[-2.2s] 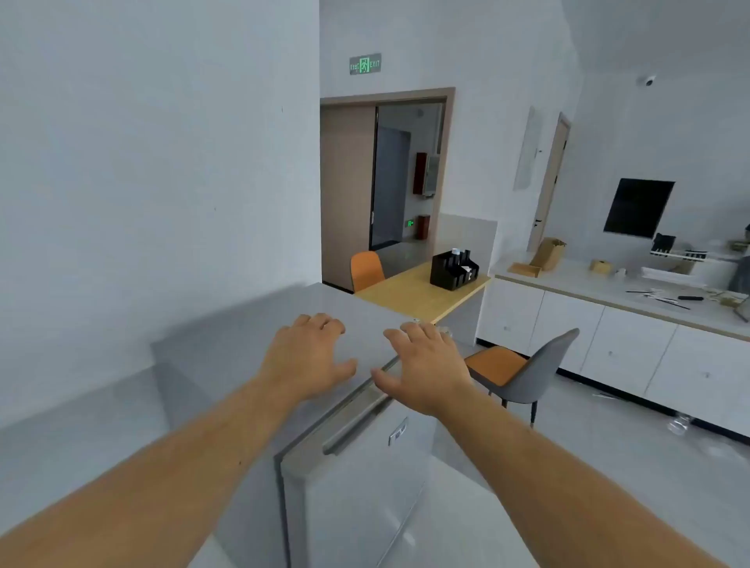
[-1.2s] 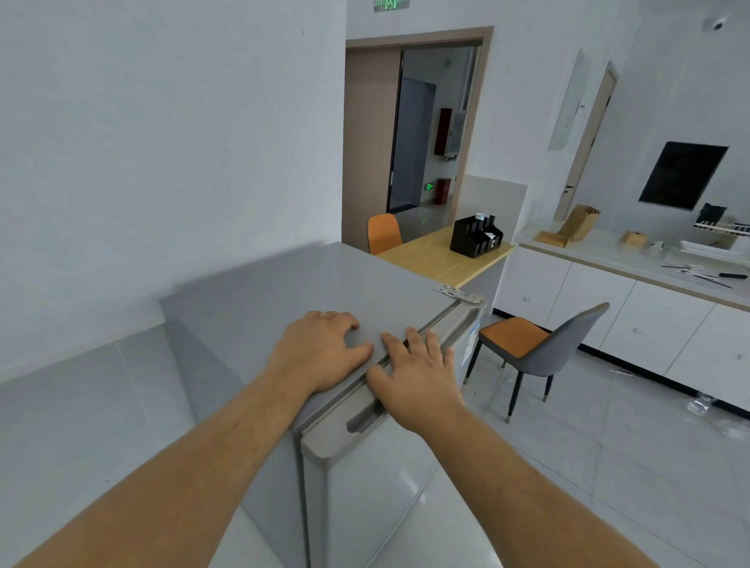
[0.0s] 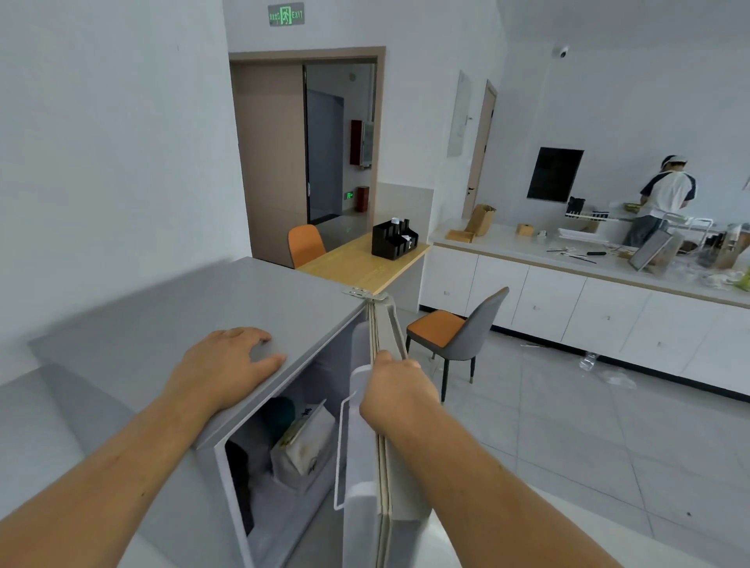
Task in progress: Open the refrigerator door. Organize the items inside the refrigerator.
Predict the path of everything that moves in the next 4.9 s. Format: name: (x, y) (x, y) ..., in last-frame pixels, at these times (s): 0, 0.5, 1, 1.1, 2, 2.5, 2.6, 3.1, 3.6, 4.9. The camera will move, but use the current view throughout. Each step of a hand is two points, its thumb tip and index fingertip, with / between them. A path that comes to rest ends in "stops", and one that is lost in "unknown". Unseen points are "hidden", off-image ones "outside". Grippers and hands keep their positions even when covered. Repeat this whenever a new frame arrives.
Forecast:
gray refrigerator door: (381, 451) (430, 453) (459, 439) (465, 438) (395, 392) stops
white bread bag with yellow label: (302, 445) (302, 445) (302, 445) (302, 445) (302, 445) (302, 445) (302, 445) (311, 436) (307, 443) (309, 402)
left hand: (281, 351)/(268, 334) (296, 360)/(277, 344) (298, 358)/(285, 340) (298, 357)/(285, 340) (336, 384)/(327, 353) (359, 455)/(333, 411) (356, 461)/(328, 422) (321, 451)/(289, 428) (310, 460)/(287, 440) (335, 425)/(309, 413)
right hand: (380, 395)/(383, 374) (448, 388)/(454, 358) (474, 378)/(491, 361) (478, 375)/(494, 358) (436, 391)/(441, 345) (384, 440)/(386, 389) (374, 443)/(376, 397) (311, 424)/(325, 421) (306, 424)/(313, 433) (319, 386)/(314, 383)

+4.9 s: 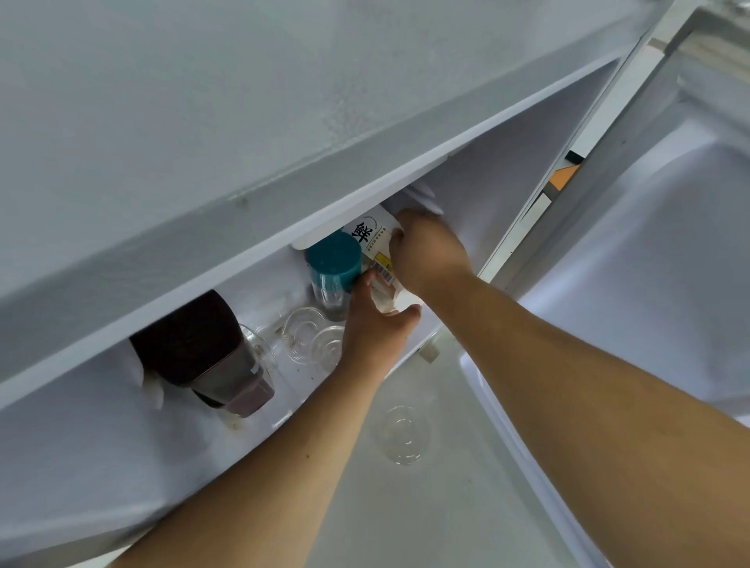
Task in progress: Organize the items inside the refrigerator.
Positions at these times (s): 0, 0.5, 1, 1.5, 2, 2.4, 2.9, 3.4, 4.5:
clear plastic dome lid: (402, 433) (402, 433) (366, 395) (328, 355) (314, 349) (323, 348) (320, 327) (327, 322) (335, 344)
clear plastic dome lid: (332, 348) (332, 348) (338, 353) (299, 351) (288, 347) (291, 347) (297, 338) (304, 328) (299, 345)
left hand: (418, 307)/(380, 272) (385, 349)/(374, 338) (354, 375)/(344, 364) (308, 375)/(306, 366) (309, 371)/(299, 367) (304, 364)/(308, 364) (332, 335)/(301, 315) (342, 328)/(308, 321) (333, 362)/(303, 344)
right hand: (407, 234)/(401, 226) (402, 352)/(413, 325) (381, 457)/(394, 401) (310, 377)/(333, 315) (313, 369)/(327, 311) (306, 363)/(337, 314) (328, 318)/(322, 323) (310, 334)/(340, 312) (333, 366)/(337, 321)

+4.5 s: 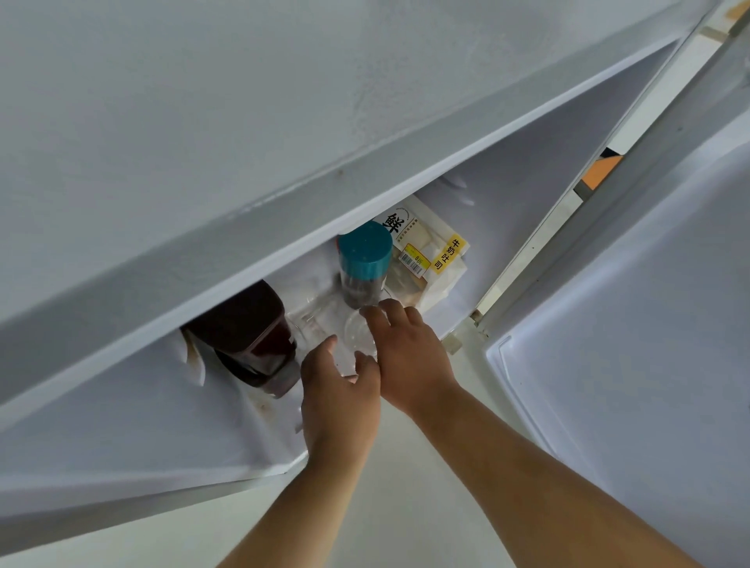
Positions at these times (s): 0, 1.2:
clear plastic dome lid: (328, 331) (313, 330)
left hand: (362, 348)/(332, 331) (329, 369)/(318, 338)
right hand: (360, 353)/(365, 309) (326, 337)/(317, 300)

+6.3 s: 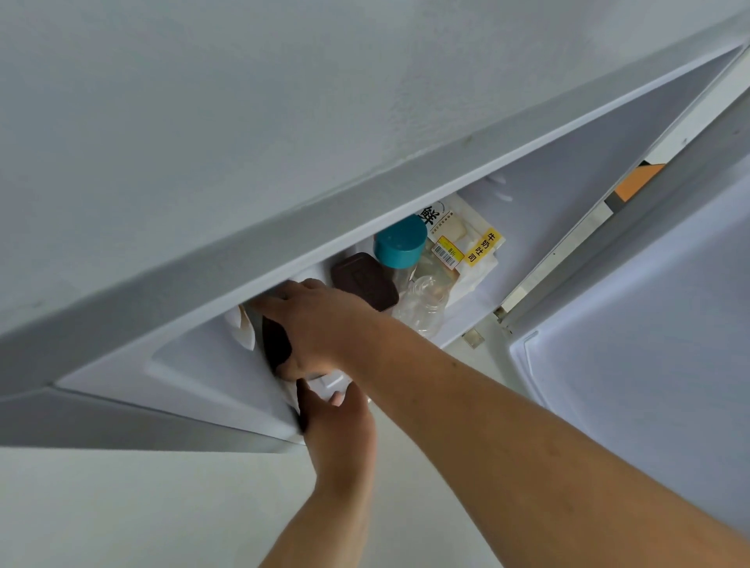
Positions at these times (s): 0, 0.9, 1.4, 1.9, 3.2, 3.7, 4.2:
dark brown container: (278, 340) (310, 308) (312, 298) (317, 317) stops
clear plastic dome lid: (420, 307) (420, 307) (420, 307) hidden (489, 366) (492, 376) (505, 402)
right hand: (286, 367)/(249, 293) (316, 359)/(313, 337) (319, 346)/(306, 309) (366, 327)/(357, 291) (487, 376)/(501, 332) (490, 391)/(502, 347) (507, 421)/(518, 378)

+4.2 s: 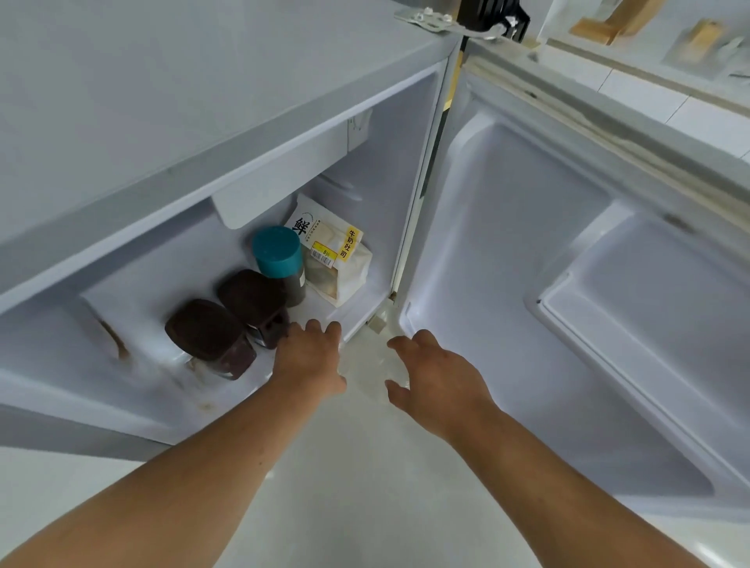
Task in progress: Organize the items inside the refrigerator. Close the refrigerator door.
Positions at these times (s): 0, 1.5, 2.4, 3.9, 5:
clear plastic dome lid: (387, 365) outside (147, 562) (154, 566) hidden
left hand: (341, 378)/(328, 330) outside/(211, 525) outside/(97, 522) outside/(128, 510) (336, 532)/(321, 384)
right hand: (390, 380)/(396, 343) outside/(281, 505) outside/(151, 513) outside/(157, 525) (323, 542)/(381, 374)

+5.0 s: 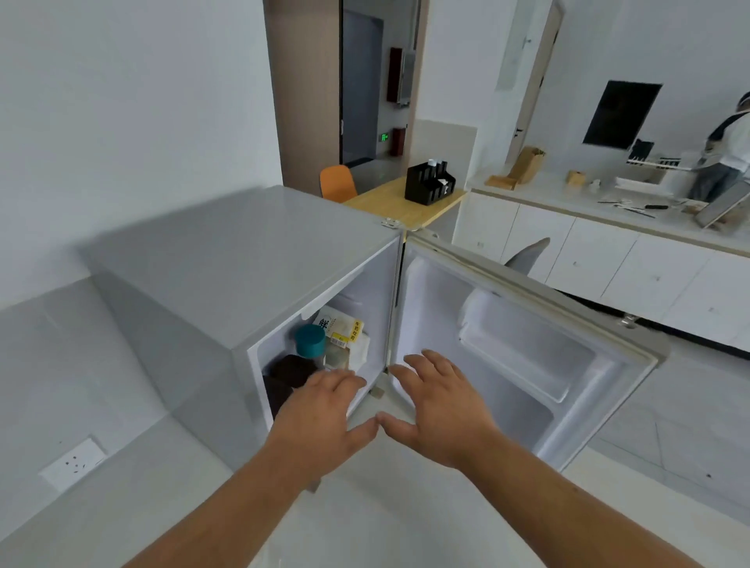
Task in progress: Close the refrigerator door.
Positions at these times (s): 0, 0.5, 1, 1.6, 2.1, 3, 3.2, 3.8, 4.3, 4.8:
gray refrigerator door: (516, 345) (516, 345) (516, 345) (482, 369) (461, 374) (368, 379) (352, 386) (337, 378) (332, 372) (336, 365)
left hand: (381, 416)/(364, 374) (414, 293)/(393, 245) (358, 292)/(339, 252) (333, 282)/(328, 263) (332, 279)/(327, 261) (327, 271)/(329, 264) (327, 269)/(330, 265) (327, 270)/(330, 266) (328, 270)/(330, 264) (373, 255)/(362, 229)
right hand: (377, 411)/(390, 363) (456, 289)/(470, 227) (507, 307)/(526, 253) (532, 316)/(528, 286) (497, 317)/(498, 319) (368, 315)/(379, 327) (346, 318)/(362, 322) (307, 306)/(328, 308) (310, 303)/(326, 307) (375, 252)/(388, 229)

